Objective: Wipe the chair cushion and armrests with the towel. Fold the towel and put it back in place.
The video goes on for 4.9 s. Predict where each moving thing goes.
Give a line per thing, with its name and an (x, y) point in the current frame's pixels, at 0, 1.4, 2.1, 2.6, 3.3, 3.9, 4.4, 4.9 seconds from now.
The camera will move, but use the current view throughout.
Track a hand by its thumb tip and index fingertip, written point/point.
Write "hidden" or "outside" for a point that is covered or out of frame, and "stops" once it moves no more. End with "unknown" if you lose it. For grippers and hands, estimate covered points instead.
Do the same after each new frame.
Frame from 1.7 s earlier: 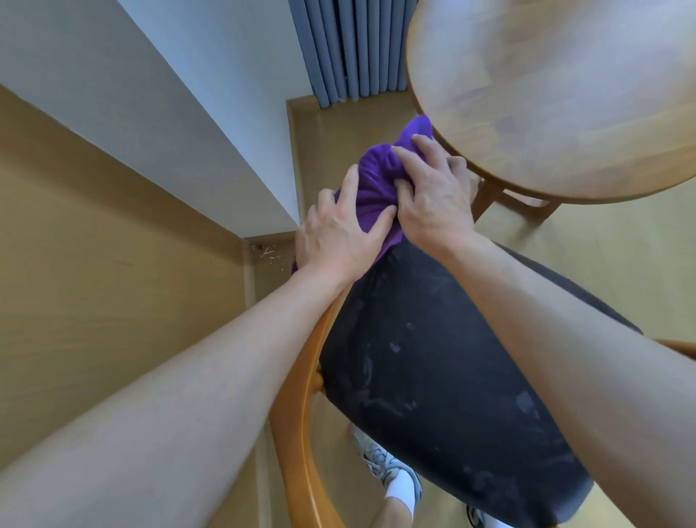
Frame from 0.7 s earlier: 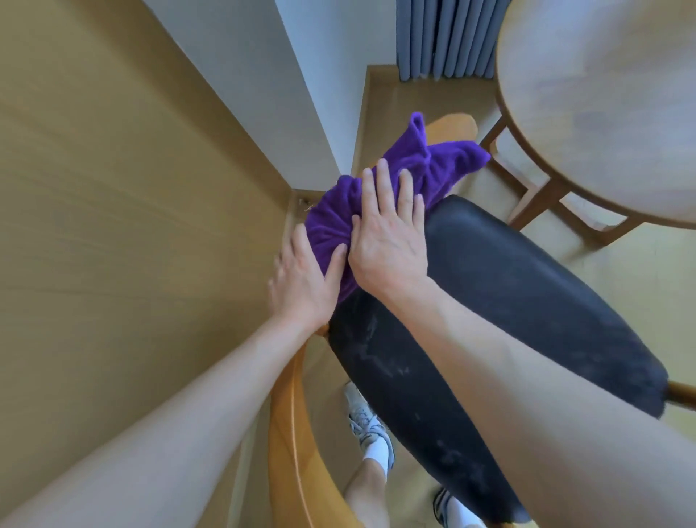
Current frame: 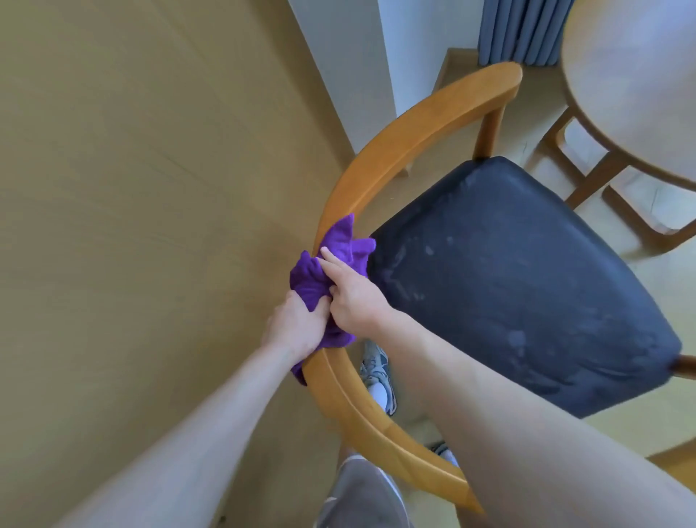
purple towel: (321, 285) (403, 526) hidden hidden hidden hidden hidden hidden
left hand: (325, 294)/(306, 307) outside/(370, 493) unknown
right hand: (337, 291)/(315, 256) (437, 498)/outside unknown

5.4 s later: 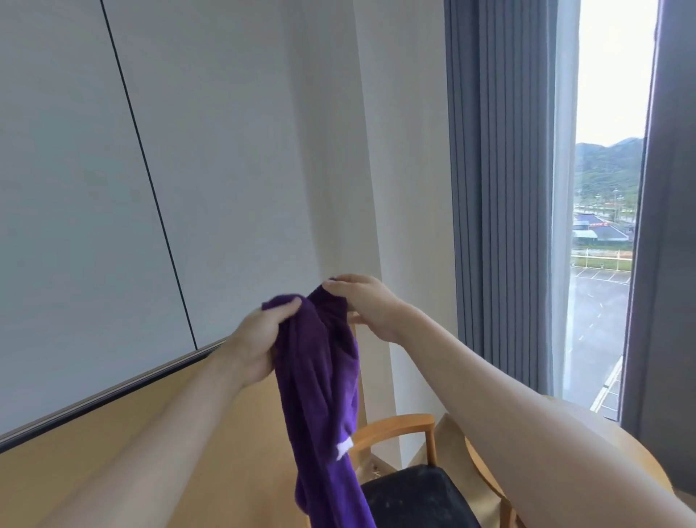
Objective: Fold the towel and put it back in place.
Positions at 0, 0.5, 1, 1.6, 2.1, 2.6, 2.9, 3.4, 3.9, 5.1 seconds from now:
purple towel: (321, 397) (319, 353) (316, 370) (301, 383) (323, 441) (308, 364) (342, 364) (346, 338) (459, 406) outside
left hand: (302, 304)/(316, 309) (304, 279)/(316, 275) (304, 305)/(322, 290) (281, 324)/(293, 337) (294, 374)/(308, 374) (258, 299)/(254, 292) (263, 304)/(278, 283) (271, 273)/(271, 278) (412, 262)/(413, 271) outside
right hand: (323, 284)/(323, 288) (340, 301)/(330, 343) (340, 351)/(338, 383) (369, 280)/(364, 282) (347, 380)/(349, 398) (365, 305)/(386, 308) (415, 309)/(420, 290) (441, 251)/(440, 259) (537, 276)/(535, 271) outside

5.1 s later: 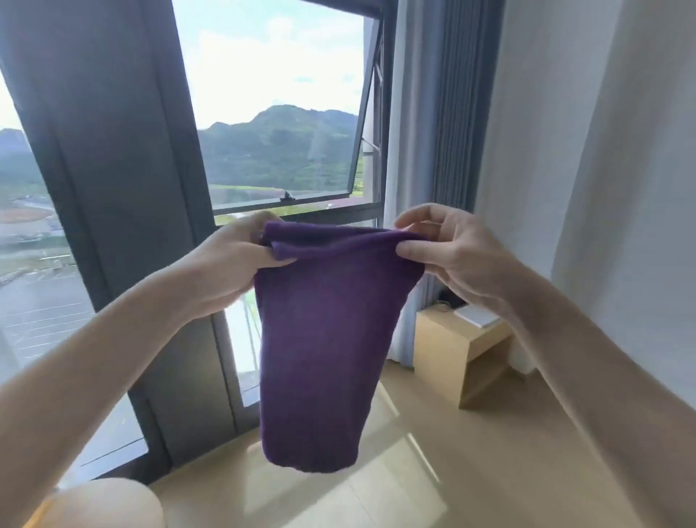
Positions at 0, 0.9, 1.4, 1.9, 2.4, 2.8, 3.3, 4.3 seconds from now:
purple towel: (324, 337) (500, 321) (538, 286) (551, 246) (552, 235) (538, 239) (519, 264) (498, 278)
left hand: (295, 254)/(295, 242) (494, 293)/(495, 296) (537, 260)/(520, 259) (538, 242)/(536, 239) (543, 222)/(537, 229) (528, 228)/(527, 231) (516, 255)/(513, 260) (491, 280)/(489, 280)
right hand: (399, 250)/(398, 228) (522, 300)/(515, 304) (554, 279)/(562, 254) (562, 244)/(571, 242) (565, 220)/(563, 221) (546, 229)/(540, 229) (515, 256)/(511, 262) (497, 275)/(496, 277)

